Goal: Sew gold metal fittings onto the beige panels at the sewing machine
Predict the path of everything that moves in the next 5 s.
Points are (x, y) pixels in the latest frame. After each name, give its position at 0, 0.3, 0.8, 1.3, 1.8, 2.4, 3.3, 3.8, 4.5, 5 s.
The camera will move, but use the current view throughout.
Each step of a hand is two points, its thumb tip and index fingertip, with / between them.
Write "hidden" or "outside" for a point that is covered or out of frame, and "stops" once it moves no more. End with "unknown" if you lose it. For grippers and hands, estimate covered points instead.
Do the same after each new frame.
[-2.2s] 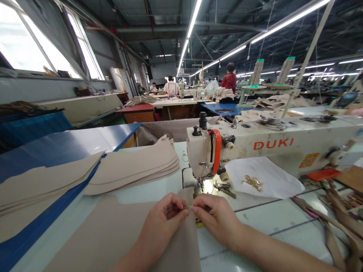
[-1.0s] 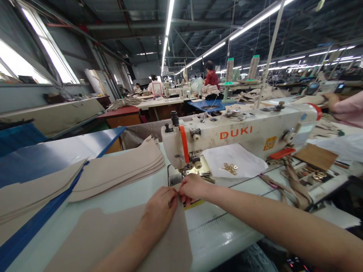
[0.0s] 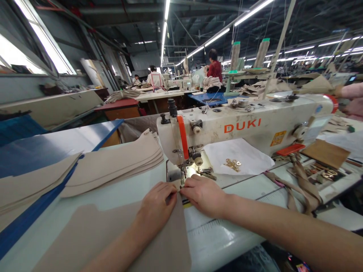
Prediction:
beige panel: (113, 239) (114, 236) (112, 231) (119, 227) (119, 226) (120, 226) (110, 236) (128, 214) (135, 202) (134, 207)
gold ring with beige loop: (178, 192) (177, 191) (176, 191) (178, 190) (178, 189) (178, 189) (176, 190) (183, 177) (184, 172) (185, 174)
left hand: (174, 193)/(178, 197) (174, 191)/(178, 196) (174, 191)/(177, 197) (175, 191)/(178, 195) (175, 190)/(179, 194) (175, 190)/(179, 194) (174, 192)/(180, 194) (182, 178)/(186, 180) (182, 173)/(186, 175) (180, 177)/(185, 176)
right hand: (185, 196)/(186, 198) (194, 230)/(195, 228) (181, 227)/(186, 226) (181, 226)/(187, 226) (180, 226)/(187, 225) (181, 227)/(186, 225) (179, 210)/(179, 206) (186, 194)/(187, 192) (188, 188)/(187, 186) (187, 192)/(187, 191)

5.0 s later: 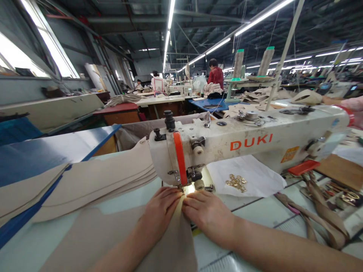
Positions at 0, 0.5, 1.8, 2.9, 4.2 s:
beige panel: (119, 243) (117, 246) (118, 243) outside outside
left hand: (178, 199)/(184, 196) (176, 208)/(186, 201) (177, 204)/(182, 196) (4, 184)/(34, 155) outside
right hand: (185, 218)/(186, 216) (185, 224)/(188, 222) (184, 223)/(186, 220) (168, 263)/(156, 258) unknown

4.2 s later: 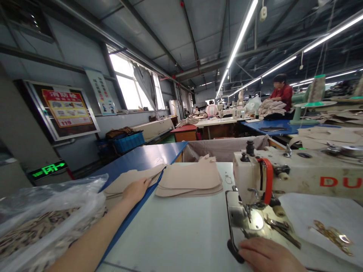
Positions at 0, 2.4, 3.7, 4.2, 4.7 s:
beige panel: (133, 180) (142, 178) stops
beige panel: (190, 174) (196, 265) hidden hidden (183, 235)
gold metal ring: hidden hidden (316, 220) (316, 216) (307, 223)
left hand: (150, 180)/(147, 186) (67, 206)/(69, 207) unknown

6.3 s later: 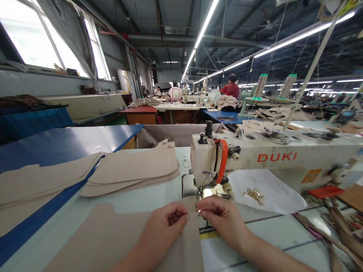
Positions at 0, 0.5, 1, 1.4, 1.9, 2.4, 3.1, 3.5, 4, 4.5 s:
gold metal ring: (199, 213) (195, 213) (194, 217) (197, 218) (191, 211) (196, 219) (193, 224) (191, 229) (194, 220) (192, 220)
small beige strap: (193, 215) (191, 213) (192, 220) (193, 222) (190, 212) (189, 218) (190, 228) (190, 233) (196, 222) (195, 218)
left hand: (188, 217)/(188, 223) (186, 217)/(187, 223) (188, 225)/(190, 232) (187, 228)/(189, 232) (189, 216)/(190, 220) (190, 210)/(190, 214) (193, 227)/(191, 225) (186, 232)/(187, 228) (197, 225)/(198, 221) (194, 221)/(195, 225)
right hand: (198, 214)/(197, 208) (196, 216)/(195, 214) (204, 217)/(194, 220) (199, 219)/(197, 217) (204, 215)/(191, 215) (194, 221)/(197, 217) (194, 223)/(197, 224) (194, 238)/(198, 234) (199, 224)/(200, 230) (198, 224)/(199, 222)

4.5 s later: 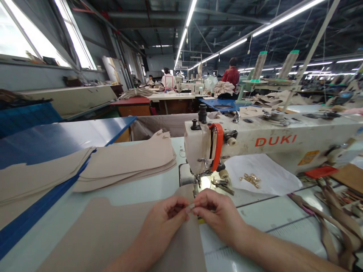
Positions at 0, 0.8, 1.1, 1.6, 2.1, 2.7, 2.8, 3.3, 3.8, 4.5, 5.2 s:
beige panel: (118, 236) (118, 236) (118, 236) (118, 236) (118, 248) (121, 251) (121, 252) (120, 250) (123, 243) stops
left hand: (190, 209)/(192, 212) (189, 209)/(191, 217) (189, 210)/(189, 220) (183, 211)/(187, 213) (181, 219)/(188, 199) (190, 205)/(192, 213) (189, 205)/(192, 213) (191, 205)/(194, 213) (192, 204)/(195, 212) (193, 202)/(196, 208) (194, 202)/(197, 208)
right hand: (194, 212)/(195, 210) (194, 209)/(194, 213) (197, 209)/(195, 215) (199, 211)/(200, 219) (196, 205)/(195, 209) (198, 202)/(199, 210) (198, 201)/(199, 208) (210, 245)/(205, 241) (198, 241)/(201, 242) stops

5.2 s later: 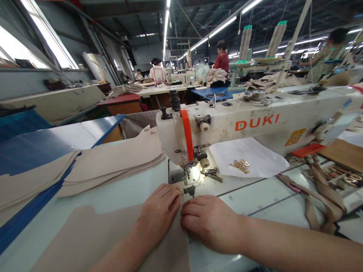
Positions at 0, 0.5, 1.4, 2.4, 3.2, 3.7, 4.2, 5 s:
beige panel: (112, 240) (102, 252) (119, 229) (130, 210) (123, 228) (127, 218) (126, 219) outside
small beige strap: (181, 194) (181, 195) (186, 183) (188, 174) (188, 179) (187, 178) (187, 176) (178, 197)
left hand: (179, 195)/(183, 200) (175, 201)/(184, 200) (185, 187)/(190, 187) (186, 177)/(190, 178) (185, 186)/(190, 183) (185, 182)/(190, 179) (185, 181)/(190, 177) (167, 257)/(167, 217)
right hand: (184, 231)/(189, 231) (184, 215)/(183, 210) (190, 202)/(191, 199) (191, 191)/(191, 189) (192, 199)/(193, 199) (191, 196)/(193, 195) (191, 196)/(192, 194) (186, 222)/(182, 218)

